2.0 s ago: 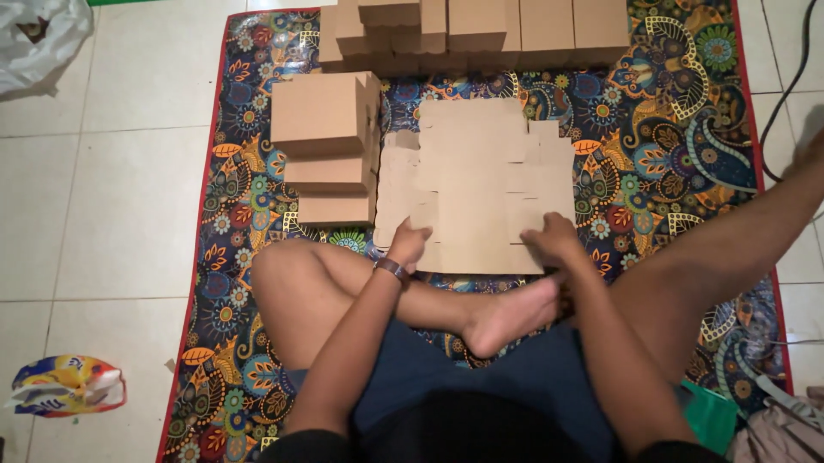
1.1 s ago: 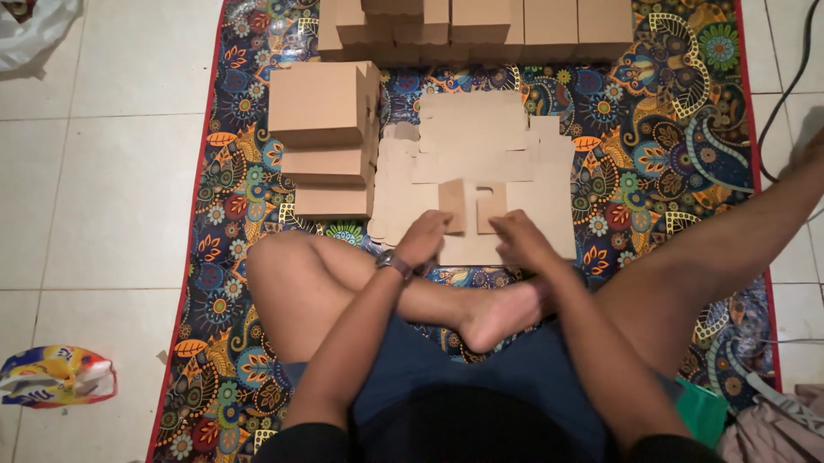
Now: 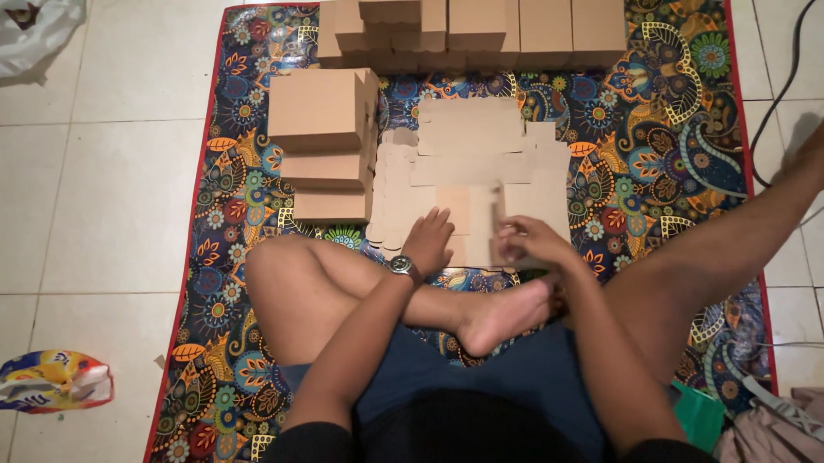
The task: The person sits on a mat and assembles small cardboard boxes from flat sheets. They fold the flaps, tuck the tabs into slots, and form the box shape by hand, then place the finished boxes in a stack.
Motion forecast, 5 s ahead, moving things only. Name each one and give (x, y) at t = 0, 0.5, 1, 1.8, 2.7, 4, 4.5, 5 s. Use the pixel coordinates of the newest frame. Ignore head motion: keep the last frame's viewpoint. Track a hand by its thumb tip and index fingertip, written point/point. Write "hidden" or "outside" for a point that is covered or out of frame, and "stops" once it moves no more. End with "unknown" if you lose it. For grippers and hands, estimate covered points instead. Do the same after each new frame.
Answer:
flat die-cut cardboard box blank: (470, 180) (467, 187) (467, 183) (473, 196) (494, 199) (472, 229) stops
left hand: (450, 252)/(452, 228) (453, 259)/(450, 220) (451, 255)/(444, 222) (440, 243)/(438, 241) (451, 241)/(437, 203) (435, 225)/(436, 220) (437, 240)/(439, 226) (437, 238)/(428, 232)
right hand: (510, 245)/(500, 227) (487, 242)/(483, 228) (494, 257)/(483, 215) (507, 236)/(506, 240) (522, 251)/(523, 222) (482, 229)/(482, 234) (472, 246)/(486, 235) (510, 232)/(512, 243)

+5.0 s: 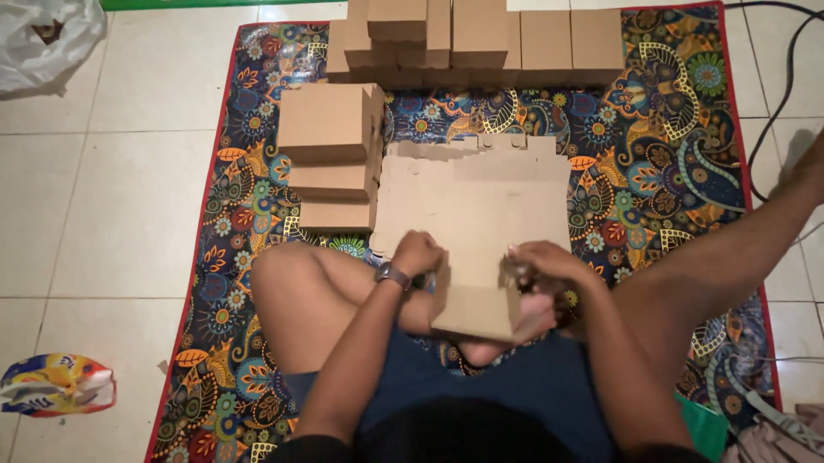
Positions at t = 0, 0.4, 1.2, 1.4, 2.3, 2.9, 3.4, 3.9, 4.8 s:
flat die-cut cardboard box blank: (475, 239) (473, 261) (471, 264) (469, 273) (475, 267) (476, 267) (475, 269) (474, 258) (477, 229)
left hand: (440, 254)/(431, 248) (434, 242)/(416, 222) (467, 245)/(448, 234) (460, 230)/(446, 235) (448, 218)/(418, 195) (449, 219)/(426, 190) (446, 219)/(450, 213) (435, 209)/(440, 187) (461, 307)/(458, 299)
right hand: (510, 248)/(512, 259) (511, 240)/(518, 225) (489, 239)/(495, 239) (493, 243)/(495, 244) (502, 211)/(513, 200) (493, 219)/(496, 208) (489, 222)/(495, 206) (513, 217)/(515, 187) (507, 310)/(505, 302)

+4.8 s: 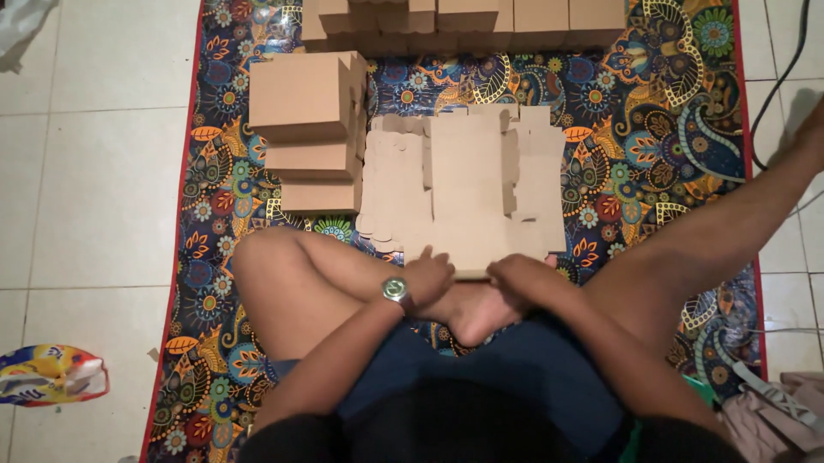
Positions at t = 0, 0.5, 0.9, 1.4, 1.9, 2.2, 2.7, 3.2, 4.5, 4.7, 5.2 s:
flat die-cut cardboard box blank: (469, 199) (470, 170) (471, 159) (470, 166) (475, 174) (470, 168) (467, 202) (463, 203) (459, 197) (462, 220) (464, 226)
left hand: (450, 283)/(447, 273) (441, 220)/(450, 202) (450, 207)/(453, 204) (450, 238)/(446, 198) (451, 241)/(445, 224) (435, 232)/(454, 207) (432, 260)/(443, 254) (425, 204)/(430, 200) (423, 178)/(413, 207) (427, 182)/(399, 157) (434, 181)/(411, 165)
right hand: (497, 286)/(497, 276) (488, 228)/(488, 213) (471, 211)/(463, 195) (478, 236)/(472, 206) (511, 237)/(498, 227) (507, 215)/(489, 203) (506, 266)/(492, 253) (498, 228)/(502, 210) (513, 254)/(513, 249) (514, 198)/(520, 183) (512, 183)/(513, 171)

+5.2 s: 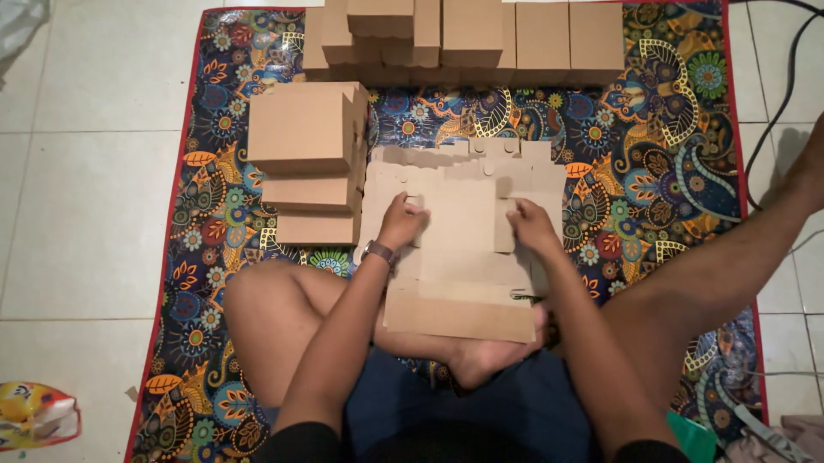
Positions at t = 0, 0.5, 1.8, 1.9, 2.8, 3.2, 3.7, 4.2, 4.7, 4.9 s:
flat die-cut cardboard box blank: (461, 256) (469, 259) (482, 242) (479, 238) (471, 203) (486, 195) stops
left hand: (430, 211)/(406, 193) (423, 212)/(433, 196) (434, 246)/(438, 238) (438, 248)/(440, 238) (421, 209)/(415, 197) (423, 238)/(417, 260) (430, 239)/(426, 240) (448, 252)/(448, 257) (450, 247)/(450, 253) (452, 249)/(451, 250)
right hand: (509, 213)/(509, 200) (517, 210)/(516, 191) (441, 217)/(440, 211) (434, 214)/(437, 201) (452, 277)/(453, 243) (469, 265)/(467, 261) (464, 261)/(469, 265) (458, 260)/(460, 256) stops

